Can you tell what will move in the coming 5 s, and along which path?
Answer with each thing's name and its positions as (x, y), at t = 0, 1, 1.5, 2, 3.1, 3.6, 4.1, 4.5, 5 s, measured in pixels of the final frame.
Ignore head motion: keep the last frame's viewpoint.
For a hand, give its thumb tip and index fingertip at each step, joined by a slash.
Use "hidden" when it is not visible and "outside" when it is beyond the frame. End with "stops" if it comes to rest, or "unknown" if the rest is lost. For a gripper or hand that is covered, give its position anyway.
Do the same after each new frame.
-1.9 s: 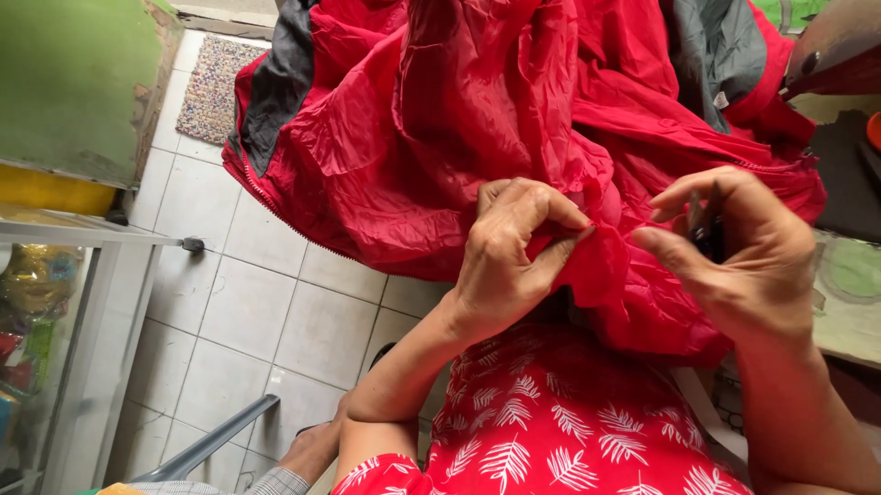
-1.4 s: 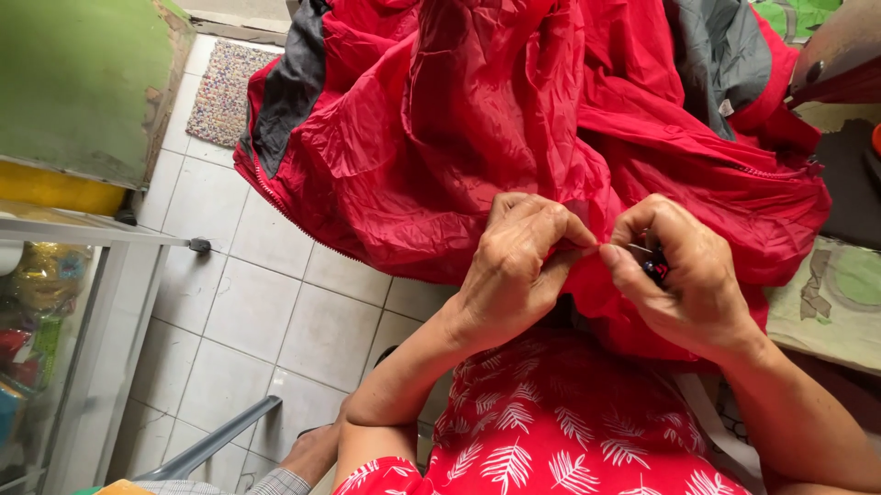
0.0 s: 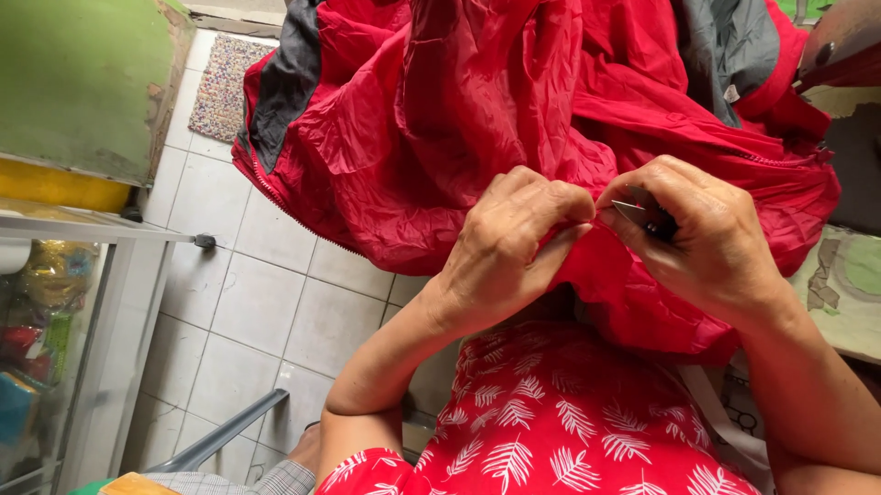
small black thread snips: (650, 217) (624, 241) (611, 245) (604, 243) (622, 250) (629, 244) (628, 277) (616, 268) (625, 261)
left hand: (584, 222)/(585, 219) (582, 239)/(607, 217) (585, 246)/(615, 223) (589, 246)/(617, 223) (544, 269)/(563, 272) (518, 263)/(547, 268) (535, 263)/(523, 283) (524, 261)/(518, 266) (550, 274)/(553, 265)
right hand: (601, 215)/(610, 201) (617, 253)/(613, 225) (616, 253)/(613, 233) (608, 252)/(617, 233) (584, 272)/(586, 247) (585, 263)/(600, 250) (595, 281)/(586, 262) (582, 268)/(571, 249) (589, 257)/(583, 242)

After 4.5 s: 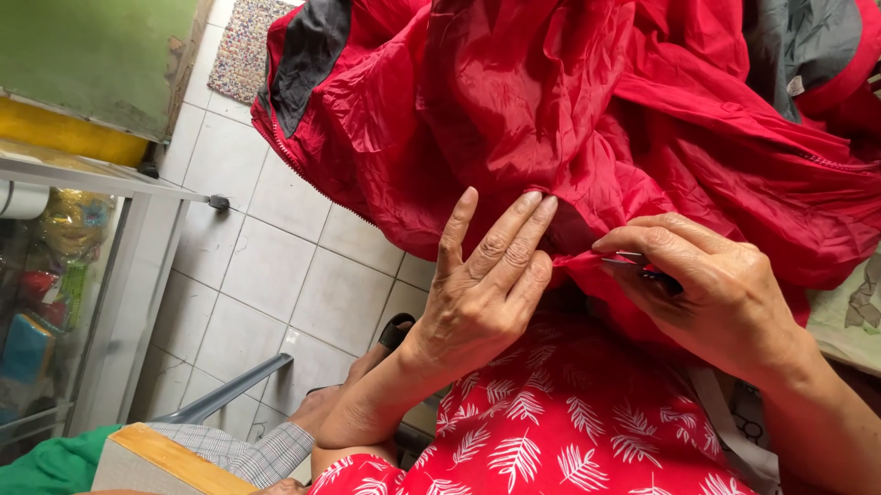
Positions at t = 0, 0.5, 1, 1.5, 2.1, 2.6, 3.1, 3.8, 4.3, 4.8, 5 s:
small black thread snips: (647, 269) (657, 263) (680, 235) (640, 240) (646, 238) (642, 242) (640, 243) (644, 244) (637, 248) (660, 260) (675, 261)
left hand: (550, 254)/(541, 258) (578, 271)/(580, 261) (590, 254)/(626, 253) (610, 243)/(635, 225) (614, 236)/(644, 215) (616, 237)/(647, 218) (617, 241)/(647, 219) (629, 246)/(644, 228) (627, 251)/(646, 238) (627, 241)/(642, 225) (602, 234)/(617, 210)
right hand: (609, 266)/(600, 245) (617, 255)/(613, 239) (644, 225)/(640, 214) (635, 255)/(638, 235) (648, 250)/(647, 228) (648, 253)/(646, 224) (635, 252)/(644, 226) (640, 255)/(640, 234) (634, 257)/(640, 249) (641, 257)/(646, 245) (638, 256)/(661, 238)

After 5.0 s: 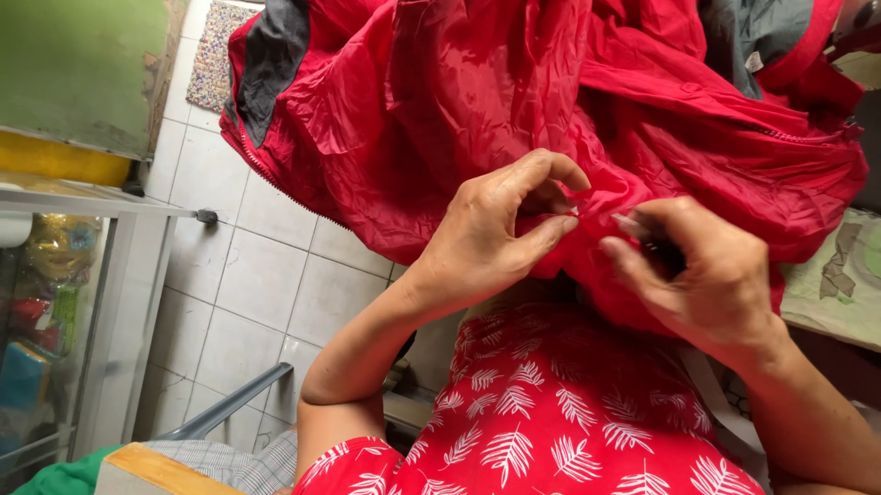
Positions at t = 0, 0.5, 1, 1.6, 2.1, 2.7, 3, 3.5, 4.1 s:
red jacket with grey panels: (540, 107) (540, 108) (544, 90) (556, 98) (545, 102) (534, 90) (536, 98) (568, 68) (570, 76)
small black thread snips: (650, 242) (652, 207) (645, 191) (597, 176) hidden hidden hidden hidden hidden
left hand: (572, 220)/(583, 195) (582, 228)/(581, 199) (577, 215)/(578, 210) (501, 122)/(493, 122) (388, 204)/(403, 210) (475, 212)/(456, 211) (543, 177)/(544, 101) outside outside
right hand: (614, 240)/(635, 220) (616, 203)/(623, 191) (596, 208)/(602, 184) (548, 233)/(540, 158) (763, 229)/(732, 177) (761, 184)/(760, 116) (561, 27)/outside outside outside

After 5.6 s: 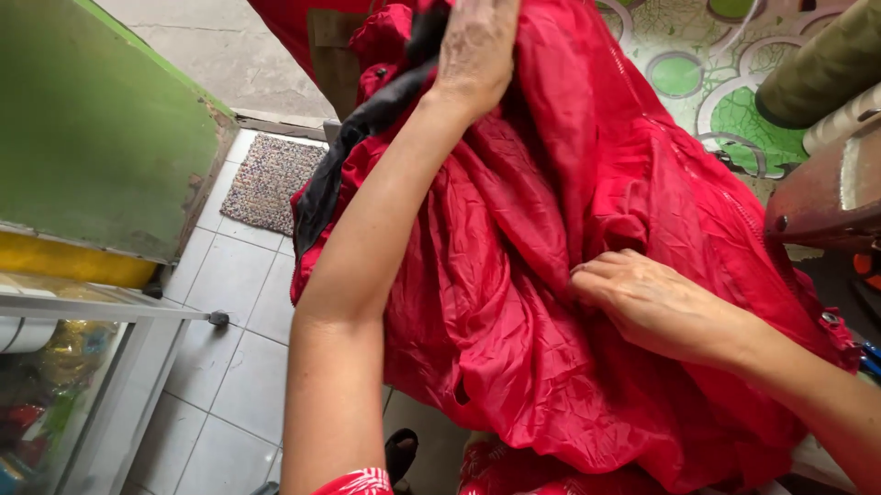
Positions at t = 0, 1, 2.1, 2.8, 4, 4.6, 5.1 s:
red jacket with grey panels: (564, 247) (545, 253) (550, 239) (548, 237) (549, 253) stops
left hand: (489, 39)/outside (493, 165)/(478, 136) (486, 92)/(500, 66) (498, 79)/(509, 63) (534, 139)/(524, 141) (509, 152)/(509, 148) (498, 169)/(512, 178)
right hand: (608, 303)/(595, 312) (587, 161)/(607, 107) (652, 104)/(657, 102) (608, 163)/(617, 151) (668, 200)/(681, 189) (693, 213)/(673, 173) (639, 205)/(623, 194)

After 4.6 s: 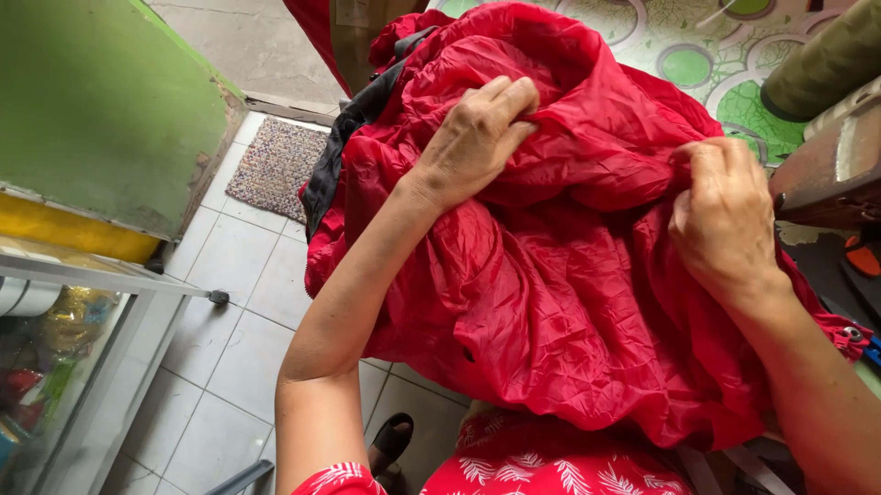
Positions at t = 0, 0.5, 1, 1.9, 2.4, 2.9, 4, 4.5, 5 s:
red jacket with grey panels: (557, 227) (558, 226) (561, 223) (540, 230) (550, 228) stops
left hand: (530, 123)/(531, 117) (515, 146)/(527, 157) (633, 45)/outside (538, 197)/(533, 169) (557, 200)/(552, 198) (573, 200)/(568, 204) (574, 215)/(577, 227) (540, 202)/(538, 211) (525, 216)/(527, 236)
right hand: (702, 192)/(686, 152) (652, 180)/(638, 169) (627, 167)/(630, 117) (686, 214)/(668, 188) (690, 197)/(675, 186) (564, 241)/(598, 219) (581, 232)/(578, 228) (630, 226)/(642, 214) (607, 219)/(615, 230)

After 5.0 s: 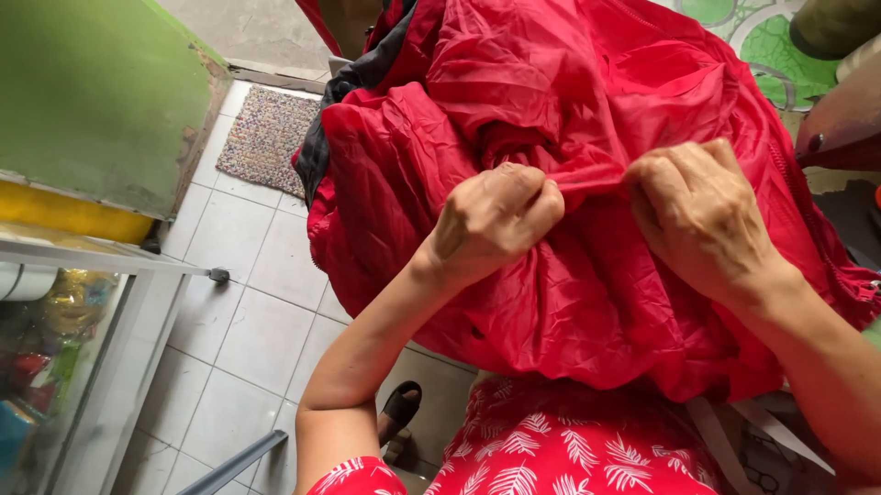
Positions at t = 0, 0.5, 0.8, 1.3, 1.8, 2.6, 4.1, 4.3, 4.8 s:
left hand: (542, 173)/(544, 196) (542, 194)/(542, 218) (543, 199)/(543, 217) (559, 198)/(564, 205) (536, 195)/(546, 192) (555, 180)/(554, 163) (564, 183)/(559, 165) (571, 192)/(570, 170) (567, 186)/(571, 168)
right hand: (629, 175)/(638, 187) (575, 200)/(566, 184) (563, 194)/(563, 201) (587, 190)/(597, 179) (694, 184)/(681, 178) (619, 168)/(625, 156) (587, 198)/(600, 182) (585, 196)/(588, 188) (614, 183)/(614, 179)

